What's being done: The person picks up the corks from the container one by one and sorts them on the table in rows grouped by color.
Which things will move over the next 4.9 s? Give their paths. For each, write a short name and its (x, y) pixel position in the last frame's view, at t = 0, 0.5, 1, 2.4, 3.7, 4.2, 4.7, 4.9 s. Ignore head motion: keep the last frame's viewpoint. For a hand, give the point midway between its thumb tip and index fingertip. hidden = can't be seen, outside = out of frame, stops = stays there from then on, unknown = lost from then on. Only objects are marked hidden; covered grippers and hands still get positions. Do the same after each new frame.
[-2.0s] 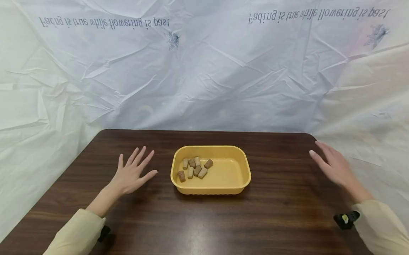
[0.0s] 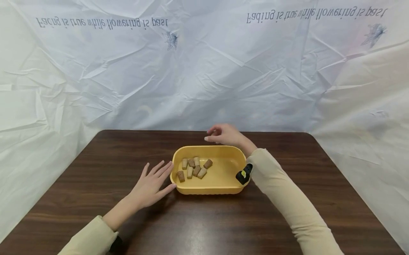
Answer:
dark brown cork: (208, 164) (208, 164) (208, 164) (207, 164) (212, 153) (227, 149) (246, 149) (252, 153)
right hand: (207, 137) (203, 150) (207, 156) (205, 164) (212, 154) (227, 149) (248, 150) (254, 154)

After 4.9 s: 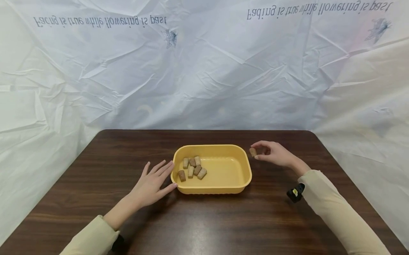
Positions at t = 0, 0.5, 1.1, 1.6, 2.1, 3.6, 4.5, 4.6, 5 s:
right hand: (256, 153) (261, 156) (262, 158) (262, 158) (263, 157) (201, 139) (193, 155) (193, 156) (193, 161)

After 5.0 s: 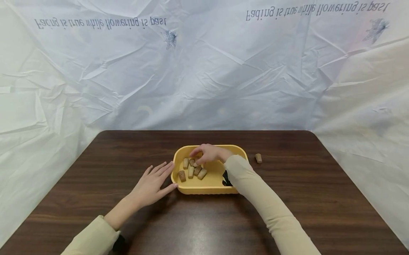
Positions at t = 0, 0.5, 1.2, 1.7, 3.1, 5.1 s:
dark brown cork: (192, 162) (192, 162) (193, 161) (192, 160) (228, 142) (271, 158)
right hand: (193, 161) (192, 164) (192, 163) (192, 161) (229, 142) (275, 157)

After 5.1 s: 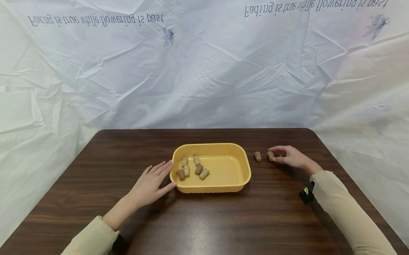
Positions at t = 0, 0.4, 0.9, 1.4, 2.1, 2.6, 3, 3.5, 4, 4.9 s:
right hand: (274, 155) (274, 155) (272, 155) (269, 144) (226, 124) (205, 136) (199, 151) (200, 163) (199, 166) (198, 168)

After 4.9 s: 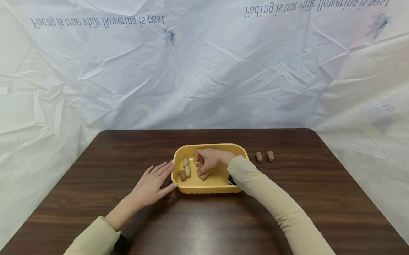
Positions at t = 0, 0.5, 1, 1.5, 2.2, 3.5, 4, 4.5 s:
dark brown cork: (199, 170) (202, 165) (207, 148) (219, 139) (240, 141) (276, 156) (282, 155) (283, 155)
right hand: (199, 168) (201, 163) (206, 149) (219, 140) (241, 142) (278, 155) (286, 155) (287, 154)

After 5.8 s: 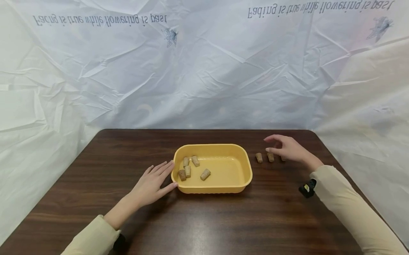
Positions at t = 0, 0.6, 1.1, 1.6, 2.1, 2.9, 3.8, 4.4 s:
dark brown cork: (182, 175) (182, 175) (182, 175) (182, 175) (182, 175) (182, 175) (183, 174) (189, 161)
right hand: (268, 146) (241, 144) (219, 143) (201, 147) (189, 159) (184, 172) (183, 178) (189, 163)

